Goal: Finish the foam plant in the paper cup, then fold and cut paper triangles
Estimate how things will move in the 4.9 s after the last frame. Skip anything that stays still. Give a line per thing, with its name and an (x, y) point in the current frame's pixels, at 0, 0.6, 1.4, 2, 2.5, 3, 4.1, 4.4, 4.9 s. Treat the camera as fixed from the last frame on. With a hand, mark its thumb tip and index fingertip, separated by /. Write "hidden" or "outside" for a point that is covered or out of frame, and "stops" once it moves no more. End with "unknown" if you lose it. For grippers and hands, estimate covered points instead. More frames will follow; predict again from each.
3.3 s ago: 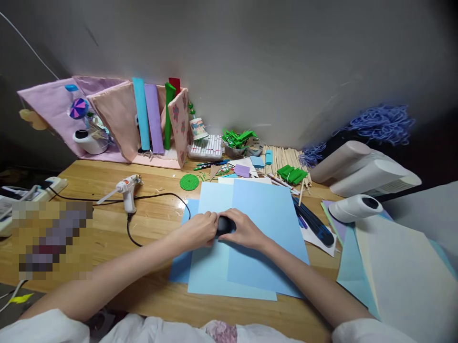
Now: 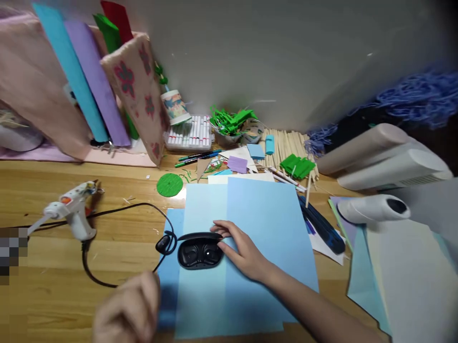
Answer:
black earbud charging case: (200, 252) (201, 254) (202, 257) (201, 256) (202, 257) (204, 256) (197, 268) stops
black ear-hook earbud: (165, 244) (159, 249) (189, 260) (191, 262) (191, 264) (192, 266) stops
right hand: (221, 244)/(215, 223) (220, 241)/(214, 225) (220, 243)/(213, 229) (219, 245)/(210, 235) (218, 246)/(210, 236) (217, 247)/(212, 234) (216, 250)/(202, 244) (214, 242)/(201, 237) (221, 253)/(218, 244)

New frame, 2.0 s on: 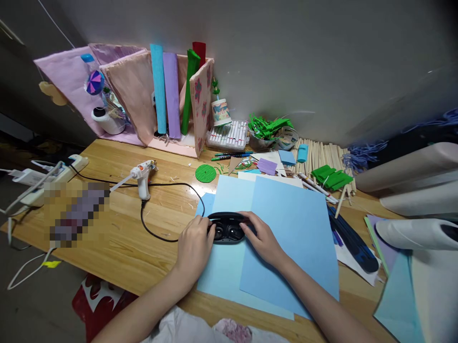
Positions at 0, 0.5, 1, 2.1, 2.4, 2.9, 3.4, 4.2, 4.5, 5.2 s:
black ear-hook earbud: (234, 232) (234, 232) (234, 232) (234, 232) (234, 232) (234, 232) (233, 233) (233, 231) (236, 231) (251, 230)
left hand: (212, 226)/(212, 230) (209, 226)/(211, 229) (208, 229)/(212, 231) (222, 225)/(226, 226) (222, 218)/(226, 223) (222, 216)/(225, 224) (222, 217)/(226, 225) (220, 216)/(223, 226) (221, 216)/(224, 225) (221, 221)/(228, 221)
right hand: (243, 224)/(236, 216) (242, 225)/(236, 217) (240, 228)/(236, 218) (240, 228)/(229, 220) (239, 222)/(229, 215) (245, 230)/(243, 221) (235, 239)/(232, 231) (237, 236)/(234, 229) (238, 237)/(235, 229) (253, 239)/(251, 231)

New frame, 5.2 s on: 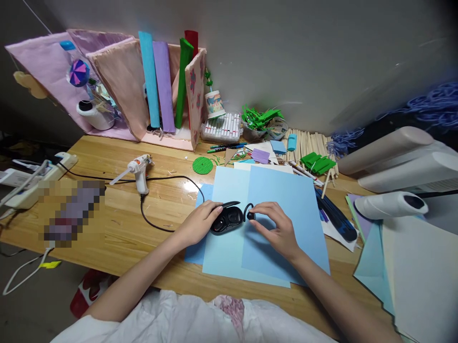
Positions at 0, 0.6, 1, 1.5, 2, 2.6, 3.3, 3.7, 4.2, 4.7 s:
black earbud charging case: (227, 219) (226, 218) (225, 220) (227, 221) (224, 220) (224, 220) (224, 220) (217, 223) (191, 188) (179, 168)
black ear-hook earbud: (219, 224) (219, 224) (218, 226) (219, 227) (213, 225) (185, 224) (147, 236) (136, 235) stops
black ear-hook earbud: (250, 213) (253, 210) (251, 213) (252, 214) (248, 214) (250, 215) (232, 231) (225, 224) (206, 193) (190, 175)
left hand: (222, 207)/(227, 207) (220, 206)/(223, 206) (219, 234)/(214, 229) (219, 234)/(214, 231) (214, 229)/(214, 224) (184, 232)/(183, 227) (148, 241)/(146, 240) (201, 237)/(195, 215) (168, 190)/(175, 188) (160, 172)/(165, 173)
right hand: (252, 220)/(250, 213) (255, 216)/(252, 211) (251, 220)/(250, 211) (251, 222)/(250, 212) (250, 223)/(248, 216) (250, 222)/(249, 214) (235, 237)/(228, 230) (224, 231)/(220, 224) (207, 199)/(202, 193) (187, 179)/(187, 174)

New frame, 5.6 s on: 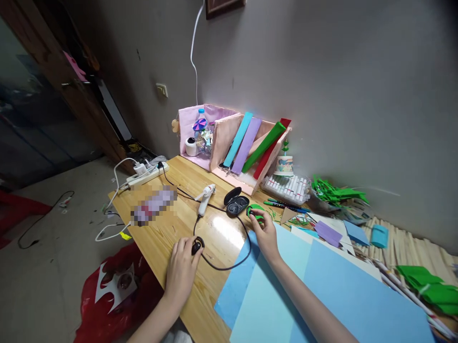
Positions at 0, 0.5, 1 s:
black ear-hook earbud: (198, 245) (226, 224) (236, 206)
black ear-hook earbud: (253, 214) (261, 216) (263, 218)
left hand: (200, 250)/(197, 239) (227, 227)/(227, 222) (241, 208)/(236, 206)
right hand: (253, 217)/(252, 213) (261, 219)/(260, 216) (263, 220)/(261, 217)

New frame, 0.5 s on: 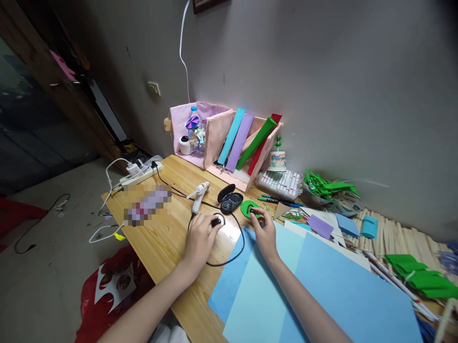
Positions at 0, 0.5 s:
black ear-hook earbud: (217, 221) (229, 202)
left hand: (219, 224)/(219, 219) (233, 205)/(230, 203)

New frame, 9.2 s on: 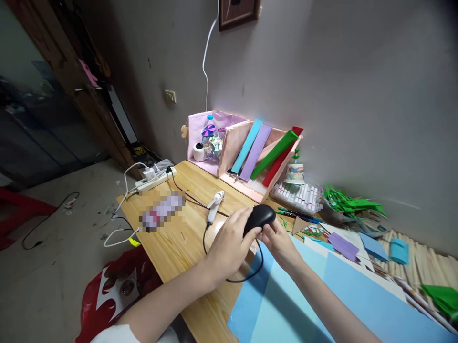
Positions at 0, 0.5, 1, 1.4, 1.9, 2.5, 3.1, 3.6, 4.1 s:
black earbud charging case: (259, 219) (194, 166) (211, 165) stops
left hand: (258, 227)/(260, 208) (201, 172)/(199, 168) (214, 161)/(210, 159) (172, 186)/(174, 190) (172, 204)/(175, 196) (174, 199)/(171, 194) (174, 200)/(169, 194) (150, 212)/(150, 203) (159, 213)/(156, 203)
right hand: (264, 223)/(256, 208) (236, 193)/(232, 171) (277, 205)/(265, 199) (251, 235)/(245, 242) (234, 243)/(228, 252) (233, 250)/(229, 261) (238, 250)/(233, 262) (234, 251)/(230, 263) (236, 254)/(231, 266)

